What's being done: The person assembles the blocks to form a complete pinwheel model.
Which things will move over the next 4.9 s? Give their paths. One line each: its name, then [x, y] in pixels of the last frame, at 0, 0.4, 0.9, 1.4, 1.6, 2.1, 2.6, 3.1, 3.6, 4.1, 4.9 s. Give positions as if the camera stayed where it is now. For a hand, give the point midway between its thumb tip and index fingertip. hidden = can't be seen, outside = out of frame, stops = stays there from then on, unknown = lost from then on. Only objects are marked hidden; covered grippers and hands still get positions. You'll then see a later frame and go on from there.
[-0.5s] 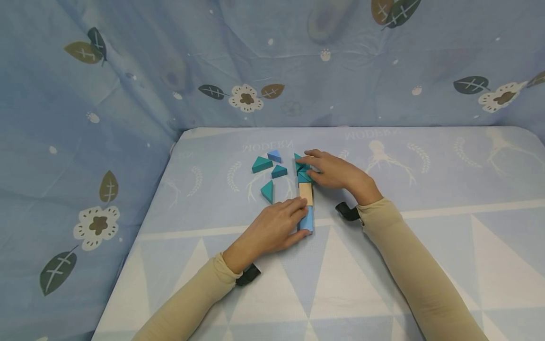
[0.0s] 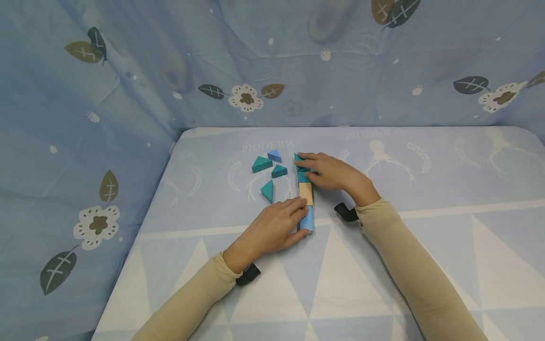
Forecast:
small teal triangular block: [279, 171] [279, 171] [279, 171] [279, 171] [279, 171] [279, 171] [279, 171] [281, 171] [283, 172] [290, 173] [291, 173]
left hand: [306, 222] [306, 223] [306, 223] [306, 223] [306, 223] [306, 222] [304, 214] [276, 170] [277, 171] [284, 174] [284, 173]
right hand: [297, 169] [298, 170] [298, 170] [297, 170] [296, 170] [297, 171] [299, 169] [304, 189] [300, 200] stops

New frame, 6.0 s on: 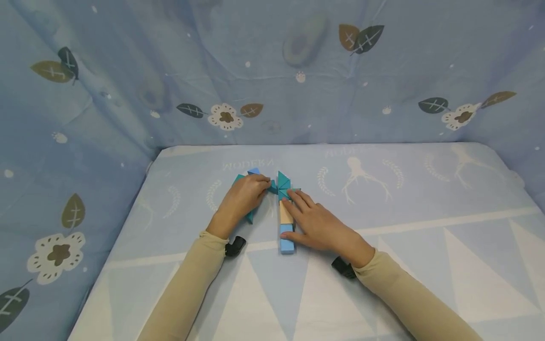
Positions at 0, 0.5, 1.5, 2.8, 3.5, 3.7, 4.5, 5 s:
small blue triangular block: [254, 171] [254, 171] [254, 171] [254, 171] [254, 171] [254, 171] [243, 169] [237, 167]
left hand: [267, 188] [268, 187] [269, 186] [273, 191] [234, 172] [235, 173] [249, 172] [239, 172]

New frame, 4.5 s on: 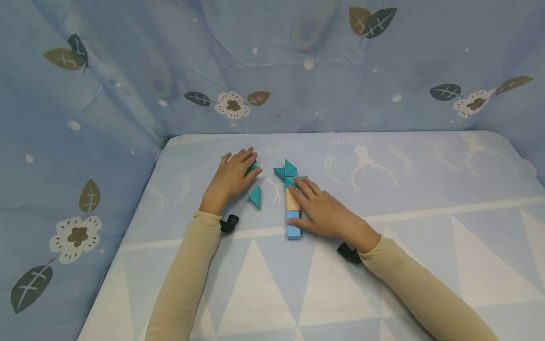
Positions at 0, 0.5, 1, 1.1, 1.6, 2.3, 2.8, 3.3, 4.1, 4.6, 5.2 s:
large teal triangular block: [252, 169] [252, 169] [251, 169] [250, 170] [251, 170] [253, 170] [256, 171] [264, 173] [268, 175] [272, 176] [274, 176]
left hand: [256, 162] [246, 161] [244, 169] [243, 169] [244, 169] [245, 169] [249, 171] [256, 173] [261, 175] [265, 175] [267, 175]

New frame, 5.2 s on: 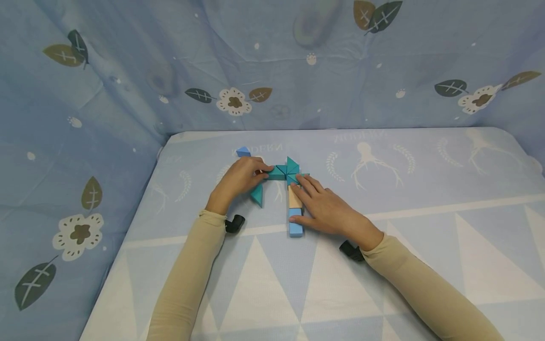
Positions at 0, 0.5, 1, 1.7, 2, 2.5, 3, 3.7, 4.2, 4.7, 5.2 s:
large teal triangular block: [257, 194] [257, 194] [257, 194] [257, 194] [257, 194] [257, 194] [257, 194] [260, 195] [248, 186] [237, 187] [237, 187]
left hand: [269, 173] [269, 173] [270, 173] [270, 173] [270, 173] [270, 173] [270, 174] [263, 192] [248, 188] [237, 160] [247, 157]

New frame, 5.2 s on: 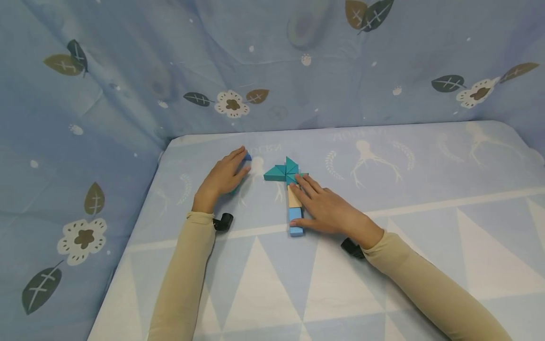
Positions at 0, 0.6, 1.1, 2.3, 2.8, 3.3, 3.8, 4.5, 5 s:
small blue triangular block: [247, 157] [250, 166] [251, 174] [254, 183] [258, 185] [265, 186] [272, 183] [279, 182] [279, 181]
left hand: [246, 159] [246, 166] [247, 174] [250, 183] [252, 188] [260, 188] [267, 187] [274, 185] [274, 184]

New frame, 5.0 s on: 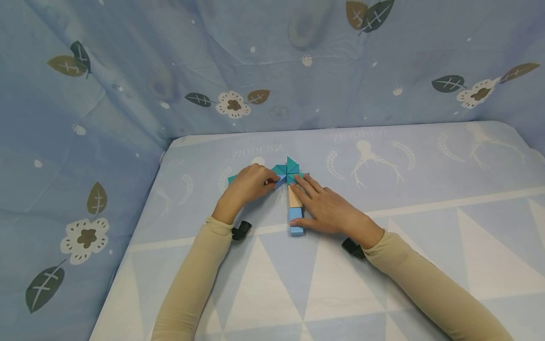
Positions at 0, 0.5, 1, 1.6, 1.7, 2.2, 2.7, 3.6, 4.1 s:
large teal triangular block: [232, 179] [232, 179] [232, 179] [232, 179] [232, 179] [241, 182] [240, 183] [250, 192] [262, 197]
left hand: [275, 184] [275, 183] [273, 177] [228, 175] [229, 176] [233, 183] [234, 184] [246, 198] [260, 203]

